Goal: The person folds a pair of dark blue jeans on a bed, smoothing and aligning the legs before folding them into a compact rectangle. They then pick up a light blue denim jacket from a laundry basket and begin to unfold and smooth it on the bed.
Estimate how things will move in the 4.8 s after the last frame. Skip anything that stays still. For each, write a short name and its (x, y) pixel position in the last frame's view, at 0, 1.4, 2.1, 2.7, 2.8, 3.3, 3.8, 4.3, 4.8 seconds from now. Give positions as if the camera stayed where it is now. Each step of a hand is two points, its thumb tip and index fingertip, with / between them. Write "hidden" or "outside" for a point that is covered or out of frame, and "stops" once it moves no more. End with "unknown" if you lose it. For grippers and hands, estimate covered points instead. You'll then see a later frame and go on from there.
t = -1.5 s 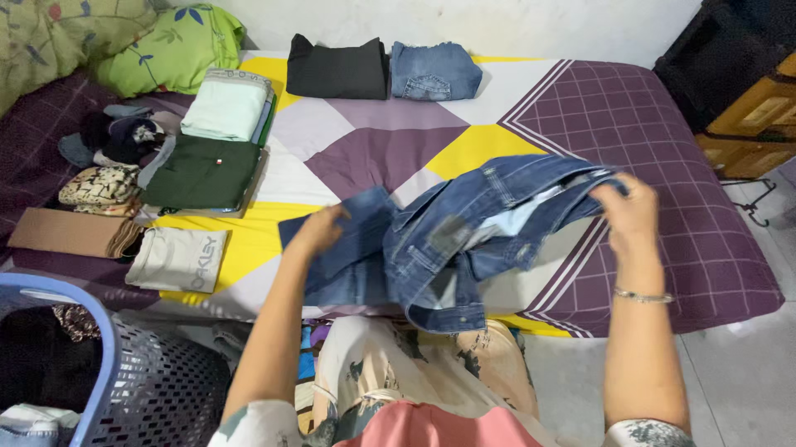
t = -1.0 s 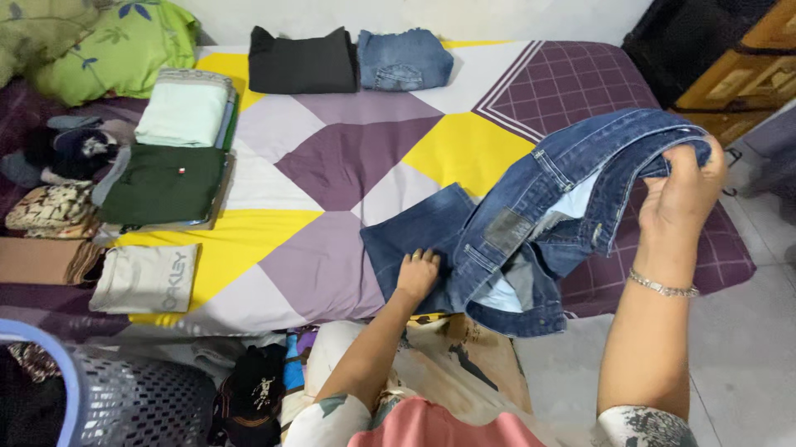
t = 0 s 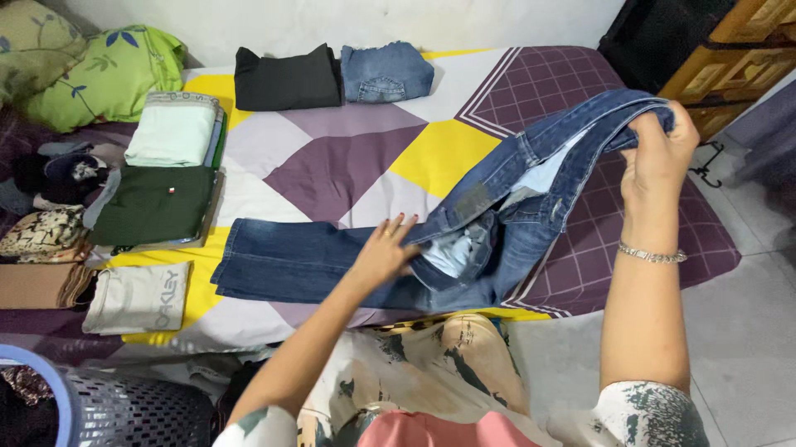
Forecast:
dark blue jeans: (479, 230) (404, 148) (399, 267) (399, 265) (400, 267) (398, 264) (400, 261) (399, 261) (376, 250)
left hand: (408, 260)/(413, 244) outside (316, 209)/(317, 208) (314, 212)/(311, 216) (316, 213)/(312, 219) (311, 218)/(315, 217) (303, 213)/(312, 213) (337, 196)/(339, 204) (376, 262)/(365, 261)
right hand: (633, 113)/(642, 113) (673, 58)/(706, 64) (480, 204)/(484, 204) (495, 215)/(492, 211) (491, 215)/(489, 215) (503, 222)/(506, 208) (531, 215)/(524, 209) (492, 199)/(488, 201) (395, 274)/(418, 264)

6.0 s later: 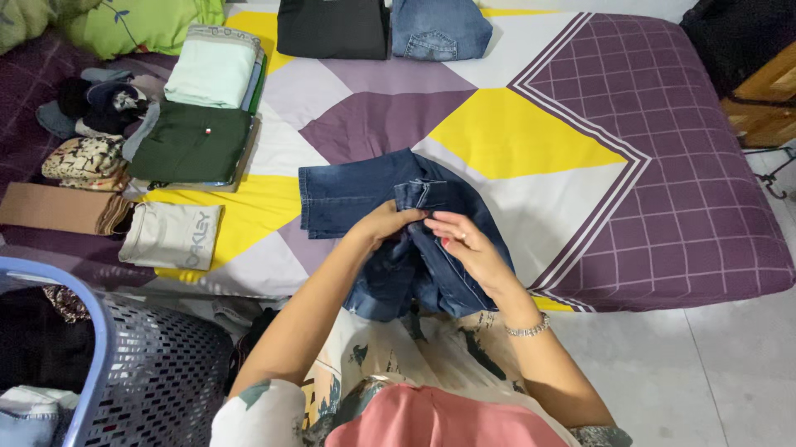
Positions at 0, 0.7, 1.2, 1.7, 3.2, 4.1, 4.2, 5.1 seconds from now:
dark blue jeans: (410, 236) (450, 192) (463, 129) (521, 72) (391, 219) (396, 216) (396, 213) (401, 226)
left hand: (424, 213)/(425, 206) (469, 76)/(483, 76) unknown
right hand: (445, 241)/(437, 217) (488, 273)/(502, 242) (540, 185)/(544, 186) (659, 94)/(681, 80) (610, 199)/(606, 194) (633, 201)/(636, 201) (657, 192)/(657, 191) (667, 243)/(677, 228)

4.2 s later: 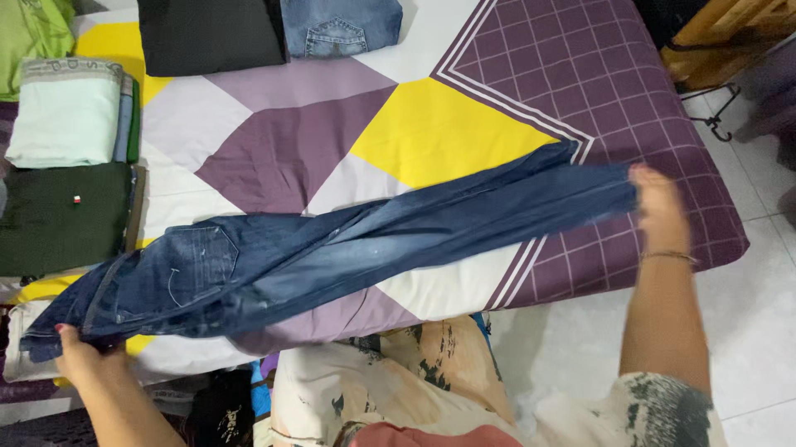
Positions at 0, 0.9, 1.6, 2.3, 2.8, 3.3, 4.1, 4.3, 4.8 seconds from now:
dark blue jeans: (336, 252) (345, 263) (339, 270) (343, 268) (343, 273) (347, 265) (353, 275) stops
left hand: (53, 316)/(61, 300) (68, 333)/(88, 309) (77, 346)/(98, 325) (90, 352)/(109, 330) (88, 349)/(108, 334) (88, 330)/(110, 310) (143, 345)/(121, 329) (157, 362)/(110, 334) (109, 345)/(128, 332)
right hand: (623, 179)/(623, 175) (635, 232)/(644, 213) (510, 157)/(517, 178) (569, 184)/(576, 187) (557, 168)/(568, 165) (705, 91)/(694, 89) (622, 235)/(632, 226) (622, 229)/(631, 226) (616, 235)/(627, 235)

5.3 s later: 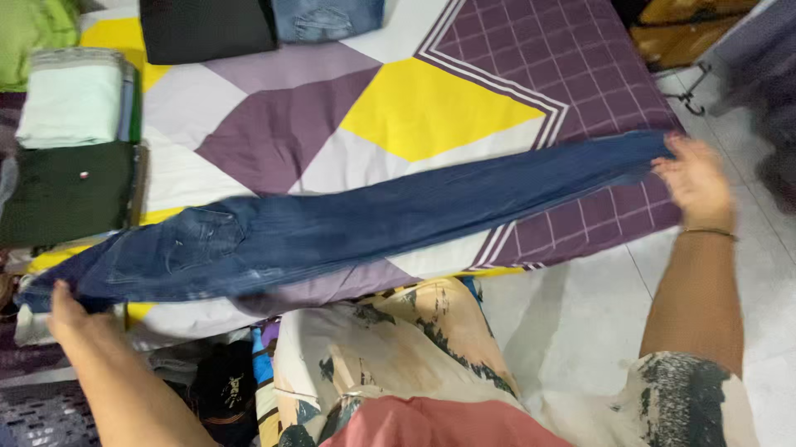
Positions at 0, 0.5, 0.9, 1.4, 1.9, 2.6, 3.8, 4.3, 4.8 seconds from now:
dark blue jeans: (348, 223) (359, 185) (343, 227) (335, 151) (361, 197) (347, 194) stops
left hand: (51, 271)/(70, 258) outside outside outside (148, 258)/(147, 262) (306, 243)/(298, 229) (327, 247)/(326, 249) (323, 242)/(324, 248) (268, 251)/(277, 255)
right hand: (677, 138)/(672, 140) (721, 111)/(715, 109) (689, 104)/(684, 119) (659, 96)/(663, 107) (541, 171)/(564, 154) (399, 210)/(401, 209) (356, 241)/(346, 231) (347, 231)/(342, 223) (315, 240)/(307, 234)

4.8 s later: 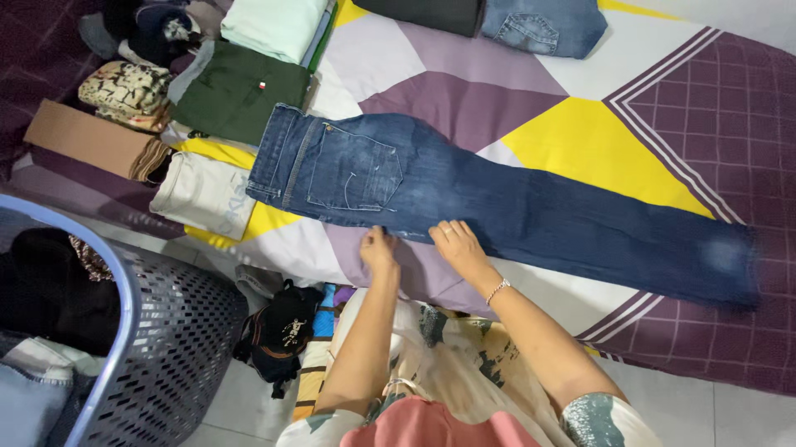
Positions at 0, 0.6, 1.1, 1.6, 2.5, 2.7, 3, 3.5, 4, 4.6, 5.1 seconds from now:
dark blue jeans: (479, 201) (481, 202) (488, 209) (488, 207) (483, 200) (473, 199) (460, 206) (462, 211) (474, 213) (471, 210) (470, 207)
left hand: (376, 222)/(381, 229) (353, 217)/(348, 226) (307, 196)/(306, 207) (299, 206)/(288, 217) (459, 267)/(466, 255) (508, 277)/(524, 258) (541, 290)/(542, 259) (531, 277)/(535, 267) (543, 293)/(540, 270) stops
right hand: (438, 237)/(434, 229) (440, 249)/(433, 240) (443, 254)/(436, 241) (505, 255)/(506, 248) (597, 272)/(597, 269) (612, 268)/(614, 264) (653, 270)/(650, 270) (694, 285)/(694, 294) (665, 247)/(690, 244) (558, 208)/(559, 205) (551, 195)/(558, 192)

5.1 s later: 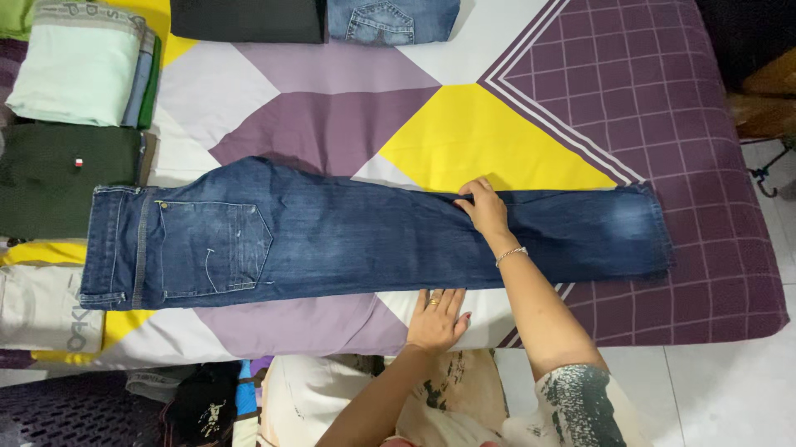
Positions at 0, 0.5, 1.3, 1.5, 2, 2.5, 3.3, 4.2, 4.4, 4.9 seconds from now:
left hand: (467, 317)/(460, 286) (467, 315)/(460, 285) (449, 289)/(459, 274) (452, 286)/(459, 274) (472, 269)/(469, 262) (489, 245)/(482, 218) (476, 206)/(463, 195) (516, 245)/(510, 215) (516, 245)/(511, 214) (500, 251)/(497, 219)
right hand: (456, 202)/(462, 197) (459, 188)/(463, 189) (654, 239)/(682, 249) (656, 246)/(676, 256) (657, 227)/(670, 223) (636, 184)/(647, 193) (494, 237)/(498, 213) (627, 184)/(637, 196) (633, 187)/(637, 199) (634, 253)/(657, 260)

